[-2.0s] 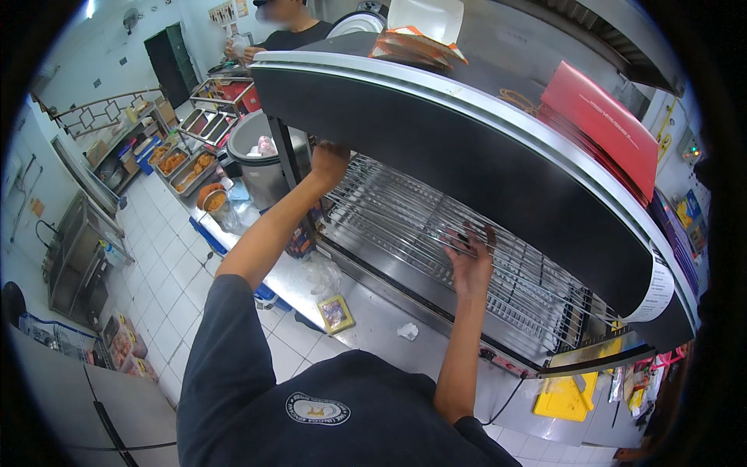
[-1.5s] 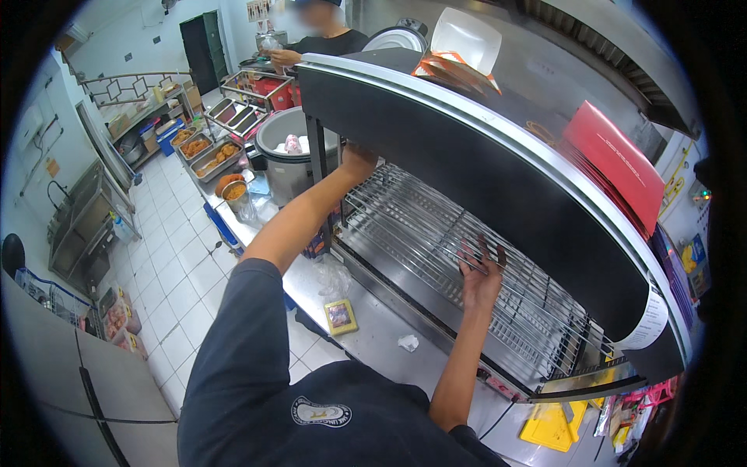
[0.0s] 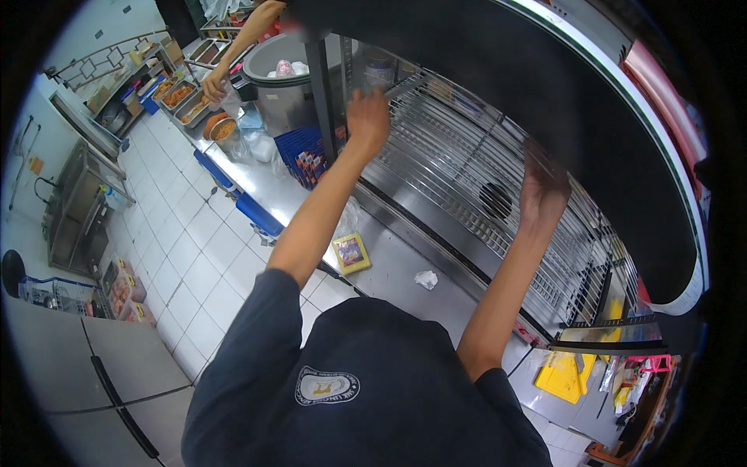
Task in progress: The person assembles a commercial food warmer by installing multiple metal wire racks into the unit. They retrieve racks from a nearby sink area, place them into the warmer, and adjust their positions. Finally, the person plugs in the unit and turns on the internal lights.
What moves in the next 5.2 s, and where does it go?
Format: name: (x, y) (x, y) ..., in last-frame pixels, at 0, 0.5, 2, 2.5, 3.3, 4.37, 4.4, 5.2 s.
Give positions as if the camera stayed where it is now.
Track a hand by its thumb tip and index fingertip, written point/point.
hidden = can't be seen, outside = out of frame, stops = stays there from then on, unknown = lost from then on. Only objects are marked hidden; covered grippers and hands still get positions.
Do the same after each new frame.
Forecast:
metal wire rack: (511, 175) (513, 162) (515, 154) (515, 155) (515, 155) (485, 178) (486, 175) (483, 191)
flat metal support strip: (376, 89) (382, 59) (384, 54) (385, 57) (380, 58) hidden hidden hidden
left hand: (381, 108)/(378, 97) (385, 71)/(382, 63) (390, 65)/(386, 56) (388, 68)/(385, 58) (385, 72)/(382, 65) (398, 108)/(406, 112) (399, 105)/(408, 111) (402, 129)/(407, 144)
right hand: (559, 160)/(550, 149) (571, 157)/(558, 139) (566, 153)/(555, 137) (572, 154)/(556, 139) (570, 156)/(556, 139) (524, 180)/(522, 168) (524, 179)/(521, 168) (488, 247)/(478, 246)

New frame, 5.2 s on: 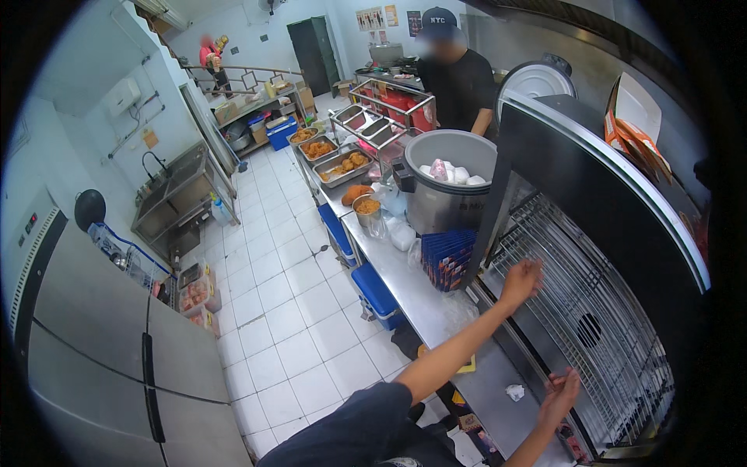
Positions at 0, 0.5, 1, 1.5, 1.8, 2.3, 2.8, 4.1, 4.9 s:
crumpled white tissue: (515, 392) (515, 392) (515, 392) (515, 392) (515, 392) (515, 392) (511, 370) (505, 358) (505, 358)
left hand: (539, 261)/(538, 273) (449, 412)/(445, 413) (406, 445)/(398, 445) (417, 449)/(413, 442) (398, 449)/(396, 442) (422, 381)/(425, 386) (373, 394)/(375, 394) (319, 402)/(320, 399) (367, 447)/(362, 437)
right hand: (576, 372)/(569, 369) (512, 405)/(507, 404) (501, 433)/(495, 434) (501, 423)/(496, 421) (493, 423)/(485, 425) (503, 440)/(504, 439) (495, 374)/(507, 368) (358, 448)/(355, 458) outside

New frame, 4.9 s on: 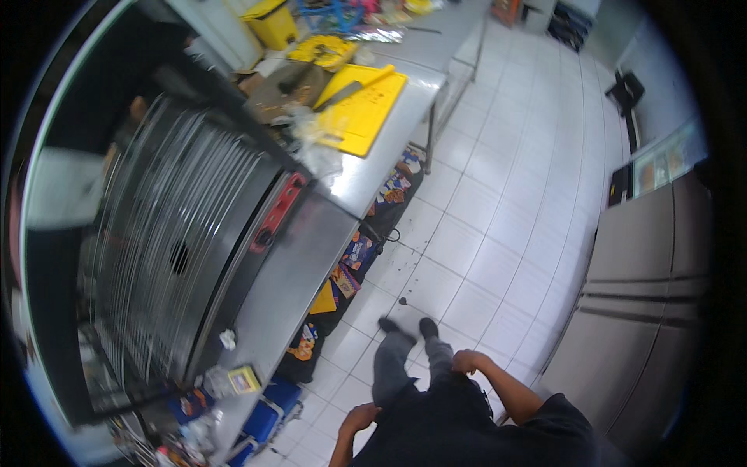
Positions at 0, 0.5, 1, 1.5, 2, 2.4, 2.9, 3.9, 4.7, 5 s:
black power cord with plug: (383, 237) (383, 237) (373, 218) (302, 228) (296, 227) (292, 234) (295, 223) (343, 215) stops
left hand: (380, 409)/(374, 414) (368, 256)/(369, 268) (353, 229)/(343, 216) (340, 312)/(325, 311) (284, 320)/(278, 338) (284, 331)/(279, 343) (279, 327)/(277, 332) (314, 270)/(314, 257) (378, 299)/(365, 298) (432, 330)/(428, 335)
right hand: (453, 367)/(459, 367) (411, 253)/(411, 259) (346, 207)/(343, 210) (258, 215)/(256, 213) (259, 214)/(256, 206) (259, 214)/(255, 216) (251, 209)/(251, 216) (329, 210)/(324, 213) (432, 227)/(434, 230) (483, 199)/(485, 195)

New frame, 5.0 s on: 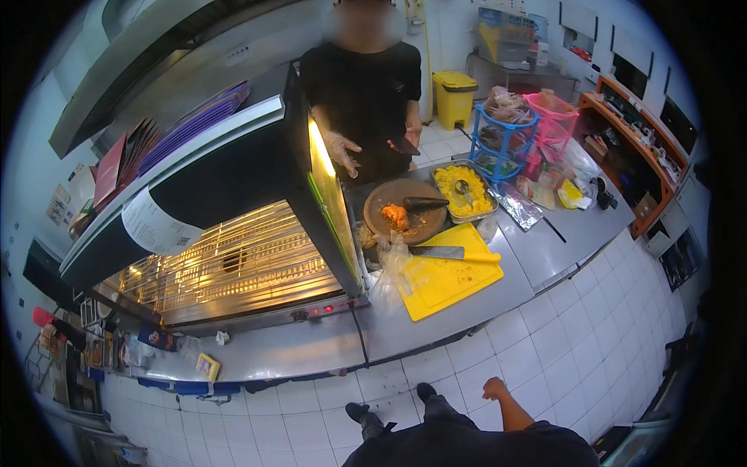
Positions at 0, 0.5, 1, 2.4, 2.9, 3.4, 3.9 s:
left hand: (357, 450)/(352, 449) (355, 456)/(358, 456) outside (238, 462)/(242, 464) (195, 455)/(201, 456) (175, 454)/(180, 456) (120, 417)/(124, 418)
right hand: (480, 397)/(485, 394) (371, 382)/(374, 385) (287, 378)/(288, 379) (222, 413)/(224, 412) (206, 413)/(218, 419) (145, 382)/(149, 381) (139, 364)/(141, 362)

